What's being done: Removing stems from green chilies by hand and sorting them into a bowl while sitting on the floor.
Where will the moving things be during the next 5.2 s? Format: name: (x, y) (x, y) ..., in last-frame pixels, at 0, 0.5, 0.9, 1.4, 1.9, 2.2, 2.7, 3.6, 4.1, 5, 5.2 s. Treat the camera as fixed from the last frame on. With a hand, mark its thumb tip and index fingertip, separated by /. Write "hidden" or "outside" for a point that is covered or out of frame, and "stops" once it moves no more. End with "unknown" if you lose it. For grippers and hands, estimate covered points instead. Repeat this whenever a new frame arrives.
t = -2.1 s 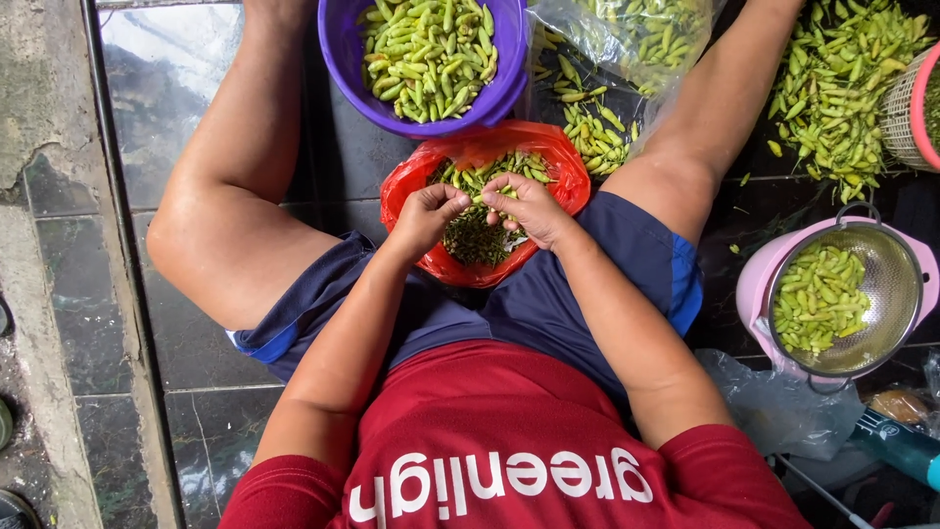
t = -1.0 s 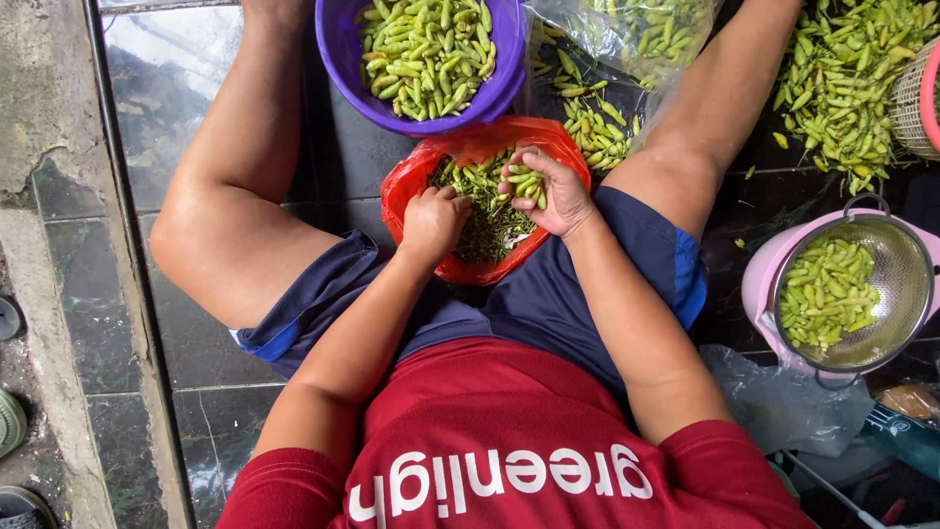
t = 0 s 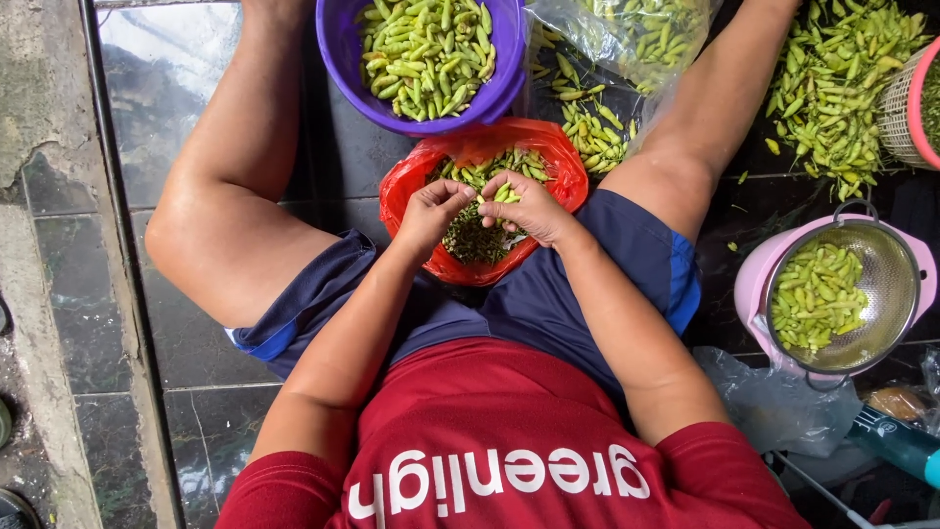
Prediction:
handful of green chilies: (504, 197) (510, 203) (537, 183) (532, 189) (531, 189) (531, 189) (523, 196) (523, 205) (515, 205) hidden hidden
left hand: (472, 193)/(470, 196) (472, 187)/(470, 193) (489, 241)/(492, 234) (491, 232)/(488, 222) (499, 250)/(496, 243) (495, 251)/(492, 237) (517, 198)/(507, 172) (486, 197)/(487, 192) (470, 186)/(474, 182) (461, 195)/(455, 197) (469, 196)/(465, 196)
right hand: (478, 208)/(484, 191) (488, 192)/(487, 184) (529, 163)/(527, 157) (529, 152)/(521, 164) (527, 152)/(519, 163) (527, 151)/(521, 163) (527, 148)/(506, 176) (512, 166)/(509, 178) (500, 184)/(501, 182) (491, 132)/(495, 116) (508, 190)/(510, 178)

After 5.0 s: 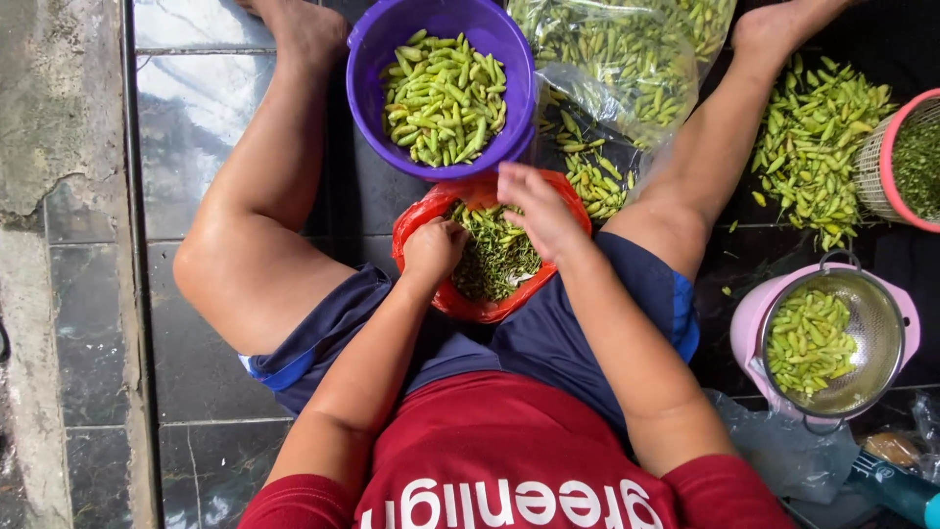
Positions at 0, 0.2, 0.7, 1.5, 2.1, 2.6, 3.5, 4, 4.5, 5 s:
handful of green chilies: hidden hidden (505, 231) (541, 221) hidden hidden (511, 247) (537, 237) (529, 232) (513, 234)
left hand: (464, 235)/(457, 237) (473, 236)/(468, 236) (493, 237)/(489, 235) (490, 257)/(487, 254) (481, 260)/(478, 257) (494, 250)/(492, 243) (500, 249)/(498, 249) (500, 260)/(497, 256) (472, 249)/(467, 244) (488, 249)/(478, 245)
right hand: (498, 178)/(500, 164) (510, 231)/(510, 220) (510, 224)/(506, 223) (549, 205)/(549, 205) (512, 250)/(511, 237) (513, 249)/(516, 241) (511, 234)/(513, 244) (541, 206)/(536, 214) (525, 212)/(524, 210) (504, 233)/(504, 225)

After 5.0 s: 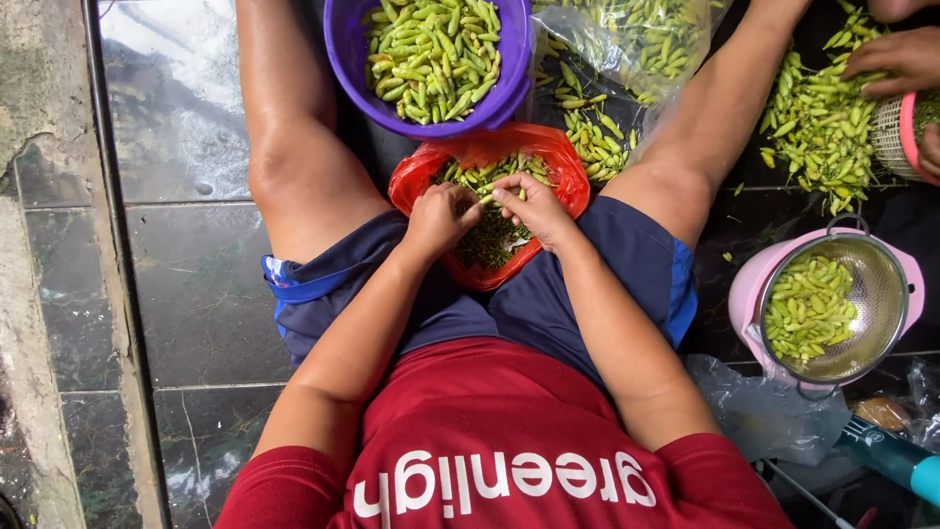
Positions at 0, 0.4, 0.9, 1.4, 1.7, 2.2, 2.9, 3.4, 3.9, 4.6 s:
handful of green chilies: (507, 195) (504, 196) (507, 197) (531, 184) (528, 195) (505, 209) (498, 206) (528, 187) (516, 199) (498, 205)
left hand: (480, 211)/(471, 207) (479, 211)/(479, 209) (487, 207)/(489, 202) (455, 199)/(450, 199) (467, 218)/(456, 209) (474, 191)/(472, 195) (481, 191)/(483, 199) (464, 222)/(452, 223) (467, 235)/(462, 229) (471, 215)/(473, 210)
right hand: (497, 193)/(497, 185) (499, 191)/(497, 188) (507, 180)/(505, 181) (535, 164)/(533, 160) (526, 175)/(526, 173) (483, 225)/(489, 196) (495, 195)/(491, 195) (531, 173)/(529, 166) (512, 187)/(504, 176) (487, 203)/(484, 197)

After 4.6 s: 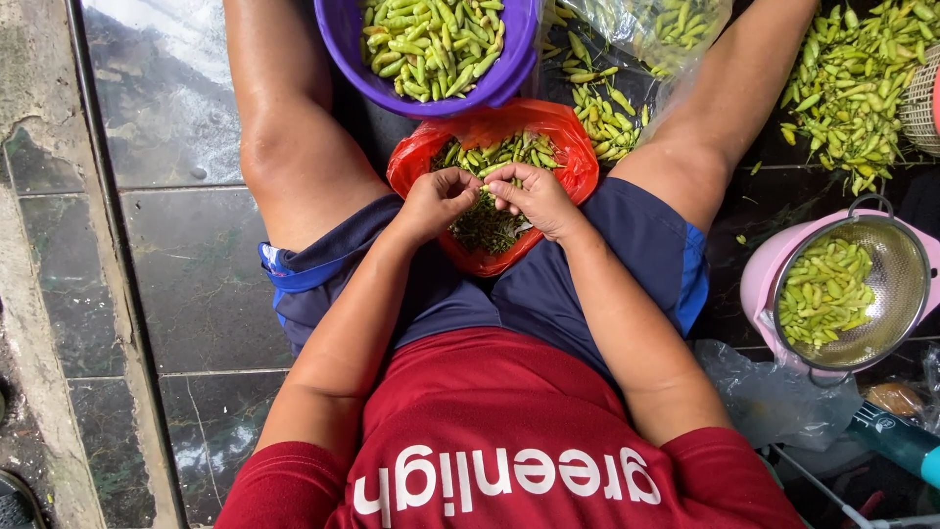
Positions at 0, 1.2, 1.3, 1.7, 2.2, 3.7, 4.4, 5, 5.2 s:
handful of green chilies: (501, 188) (513, 183) (515, 181) (505, 182) (498, 185) (526, 180) (515, 186) (540, 165) (536, 170)
left hand: (473, 198)/(475, 193) (467, 184)/(451, 183) (477, 190)/(462, 188) (484, 181)/(467, 169) (481, 183)/(481, 182) (489, 172)/(487, 179) (487, 167)/(489, 179) (467, 175)/(462, 169) (480, 174)/(458, 182)
right hand: (490, 186)/(486, 179) (503, 170)/(505, 165) (495, 182)/(495, 174) (498, 177)/(494, 168) (498, 180)/(492, 173) (513, 162)/(515, 163) (503, 178)/(501, 170) (543, 144)/(533, 140) (537, 146)/(530, 147)

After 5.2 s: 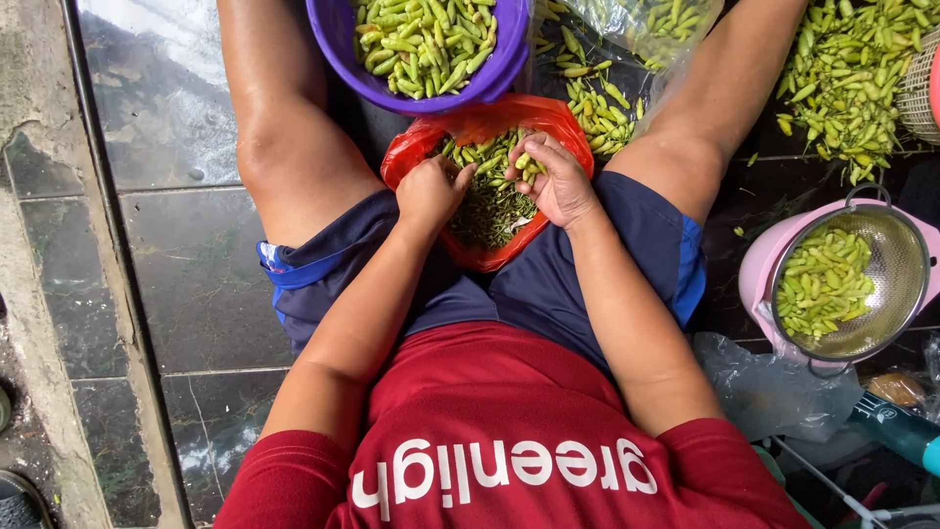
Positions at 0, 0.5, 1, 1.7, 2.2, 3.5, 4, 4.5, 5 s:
handful of green chilies: (529, 168) (515, 187) (513, 189) (510, 184) (507, 190) (502, 192) (500, 188) (506, 201) (530, 186)
left hand: (474, 173)/(453, 182) (476, 189)/(470, 194) (490, 200)/(487, 202) (481, 189)/(478, 190) (487, 190)/(491, 190) (453, 164)/(449, 173) (466, 168)/(465, 184) (470, 171)/(471, 189) (451, 183)/(445, 180)
right hand: (530, 143)/(523, 144) (500, 156)/(501, 163) (503, 164)/(507, 175) (501, 165)/(503, 167) (503, 170)/(496, 168) (483, 182)/(484, 173) (481, 194)/(479, 180) (491, 195)/(484, 185) (536, 160)/(522, 163)

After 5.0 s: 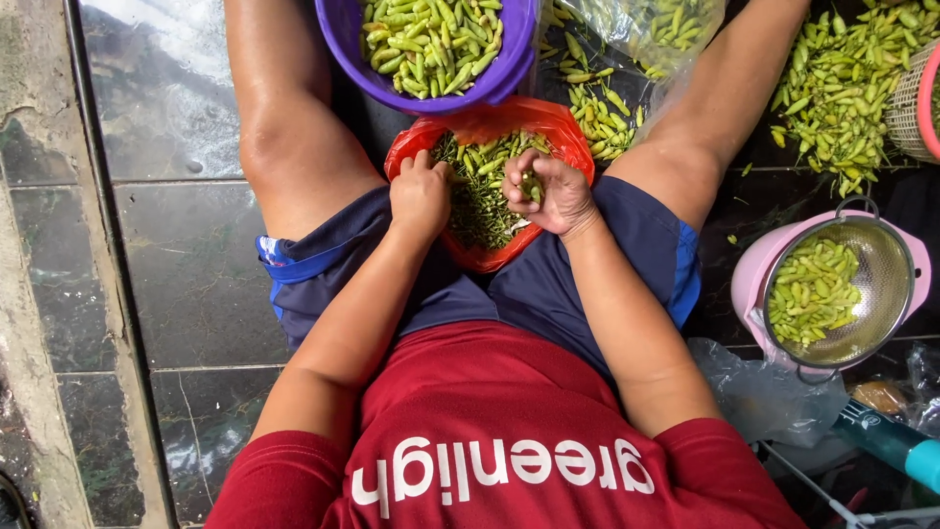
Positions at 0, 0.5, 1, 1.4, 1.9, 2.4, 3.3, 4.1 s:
handful of green chilies: (530, 187) (516, 189) (506, 192) (524, 186) hidden hidden hidden hidden
left hand: (450, 181)/(444, 178) (463, 185)/(460, 194) (484, 193)/(480, 205) (479, 200)/(474, 204) (472, 208)/(467, 205) (463, 147)/(460, 137) (460, 171)/(457, 167) (482, 187)/(483, 186)
right hand: (537, 161)/(523, 163) (489, 174)/(489, 170) (500, 164)/(496, 174) (519, 147)/(515, 161) (510, 8)/(495, 16) (526, 151)/(522, 128) (510, 174)/(503, 155) (501, 171)/(493, 170)

